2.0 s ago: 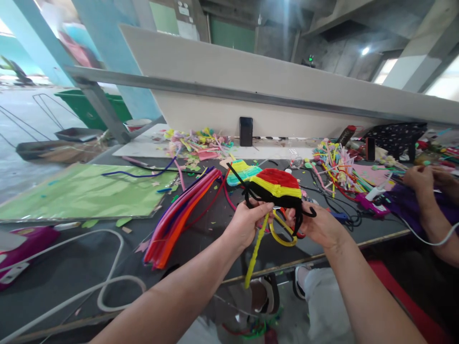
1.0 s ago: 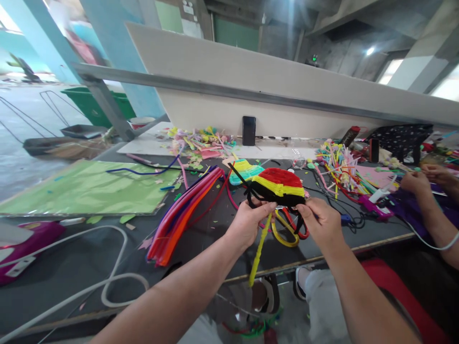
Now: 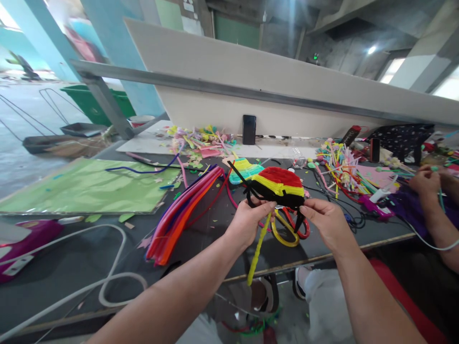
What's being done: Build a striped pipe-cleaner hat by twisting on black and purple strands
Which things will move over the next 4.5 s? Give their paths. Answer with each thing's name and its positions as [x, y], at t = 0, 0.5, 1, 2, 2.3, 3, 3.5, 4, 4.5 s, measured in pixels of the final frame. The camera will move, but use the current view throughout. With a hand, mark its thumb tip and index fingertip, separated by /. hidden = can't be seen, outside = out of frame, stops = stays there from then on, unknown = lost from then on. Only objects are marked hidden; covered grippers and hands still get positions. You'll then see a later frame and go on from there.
red, yellow and black striped pipe-cleaner hat: [278, 187] [279, 187] [279, 188] [269, 179] [273, 175] [281, 171] [287, 181] [291, 186] [296, 205]
left hand: [277, 204]/[272, 207] [277, 204]/[273, 208] [278, 204]/[271, 209] [268, 197]/[267, 201] [271, 200]/[268, 201] [273, 196]/[270, 187] [268, 178]/[269, 179] [271, 181]/[269, 183] [279, 201]/[280, 201]
right hand: [300, 208]/[297, 206] [296, 209]/[298, 209] [292, 212]/[293, 206] [285, 223]/[281, 199] [281, 203]/[280, 196] unknown

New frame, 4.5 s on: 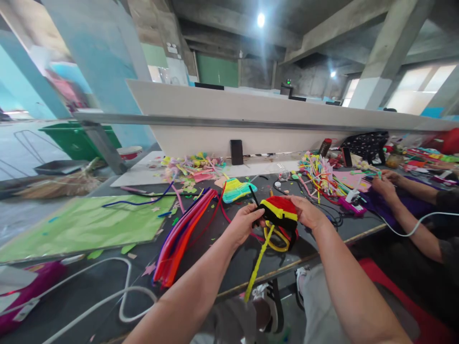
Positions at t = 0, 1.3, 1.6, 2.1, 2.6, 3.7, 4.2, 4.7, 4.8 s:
red, yellow and black striped pipe-cleaner hat: [280, 213] [283, 224] [287, 233] [286, 236] [286, 237] [291, 235] stops
left hand: [266, 211]/[268, 211] [267, 211]/[265, 212] [272, 216]/[270, 216] [272, 216]/[270, 216] [273, 217]/[270, 216] [270, 223]/[276, 220] [274, 226]/[272, 215] [269, 232]/[280, 216] [271, 230]/[278, 216]
right hand: [292, 196]/[281, 197] [282, 220]/[273, 212] [275, 229]/[272, 222] [274, 231]/[275, 228] [273, 230]/[280, 230] [276, 224]/[284, 227] stops

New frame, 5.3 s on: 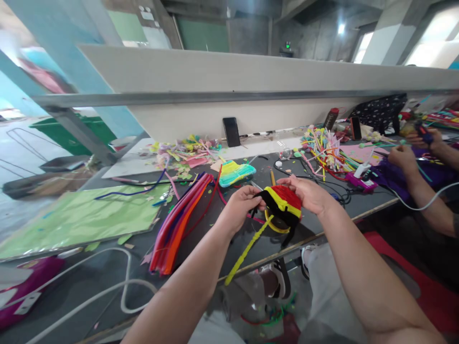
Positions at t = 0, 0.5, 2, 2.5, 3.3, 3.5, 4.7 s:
red, yellow and black striped pipe-cleaner hat: [283, 204] [273, 191] [275, 193] [271, 183] [278, 193] [273, 191] [264, 202]
left hand: [263, 198]/[260, 194] [253, 191]/[255, 186] [254, 190]/[259, 181] [250, 177]/[255, 182] [251, 239]/[250, 233] [262, 238]/[262, 234] [256, 220]/[258, 227]
right hand: [289, 177]/[279, 183] [275, 194]/[271, 186] [279, 196]/[272, 185] [297, 172]/[288, 176] [286, 196]/[278, 186] [281, 197]/[275, 186] [269, 203]/[265, 197]

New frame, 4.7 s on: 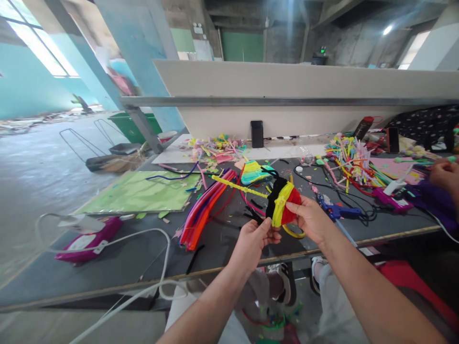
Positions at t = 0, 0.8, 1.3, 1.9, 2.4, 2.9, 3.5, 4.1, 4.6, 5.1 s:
red, yellow and black striped pipe-cleaner hat: [282, 203] [279, 205] [291, 202] [293, 176] [290, 183] [290, 184] [284, 188] [282, 188] [278, 192] [271, 192]
left hand: [272, 219]/[273, 225] [278, 225]/[278, 230] [263, 230]/[274, 216] [272, 174]/[270, 175] [270, 176]/[271, 169] [270, 181]/[270, 177] [265, 174]/[273, 179] [203, 147]/[201, 143] [267, 181]/[270, 185] [266, 180]/[269, 184]
right hand: [286, 204]/[283, 199] [284, 207]/[280, 200] [298, 198]/[292, 193] [319, 186]/[304, 180] [306, 185]/[302, 185] [305, 186]/[301, 185] [300, 188]/[295, 192] [299, 185]/[294, 191] [301, 184]/[292, 191] [290, 193]/[291, 195]

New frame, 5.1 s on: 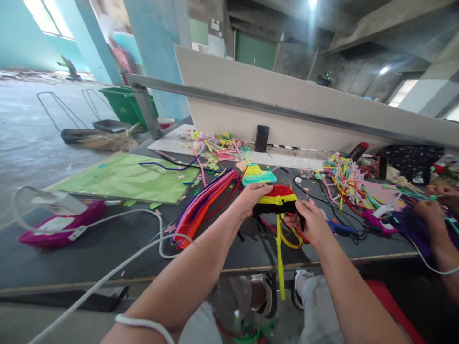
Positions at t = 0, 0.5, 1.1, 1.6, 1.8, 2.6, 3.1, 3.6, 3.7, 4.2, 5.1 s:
red, yellow and black striped pipe-cleaner hat: [276, 199] [277, 198] [277, 196] [278, 196] [290, 190] [294, 187] [285, 191] [284, 190] [285, 191] [285, 192] [278, 203]
left hand: [275, 187]/[275, 191] [273, 186]/[273, 190] [272, 183]/[272, 188] [270, 181]/[273, 187] [267, 179]/[275, 187] [276, 195]/[274, 201] [277, 193]/[280, 190] [278, 193]/[281, 189] [279, 193]/[281, 189] [279, 194]/[282, 189] [292, 210]/[293, 199]
right hand: [295, 203]/[294, 205] [297, 201]/[293, 203] [299, 208]/[298, 211] [300, 205]/[300, 203] [310, 202]/[311, 200] [317, 201]/[317, 199] [310, 202]/[308, 197] [301, 204]/[304, 197] [304, 203]/[303, 198] [310, 199]/[307, 204] [301, 200]/[300, 206]

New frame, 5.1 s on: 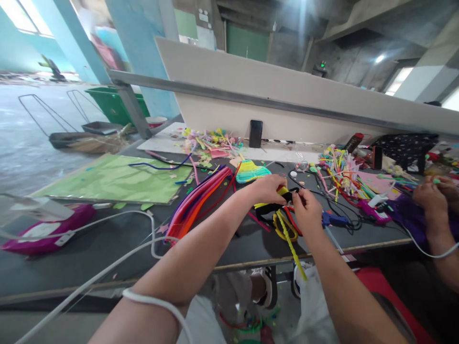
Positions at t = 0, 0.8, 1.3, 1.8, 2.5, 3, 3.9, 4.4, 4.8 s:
red, yellow and black striped pipe-cleaner hat: [271, 198] [266, 207] [265, 208] [264, 206] [266, 209] [266, 209] [258, 205] [269, 203] [271, 206]
left hand: [286, 204]/[286, 193] [288, 208]/[282, 204] [286, 207]/[282, 205] [282, 203]/[281, 204] [286, 199]/[286, 201] [285, 199]/[284, 201] [278, 196]/[278, 198] [293, 197]/[293, 201] [293, 205]/[295, 213]
right hand: [294, 194]/[293, 199] [293, 196]/[294, 202] [290, 198]/[290, 203] [291, 202]/[286, 202] [294, 196]/[291, 194] [294, 196]/[291, 195] [293, 201]/[288, 194] [291, 210]/[287, 211] unknown

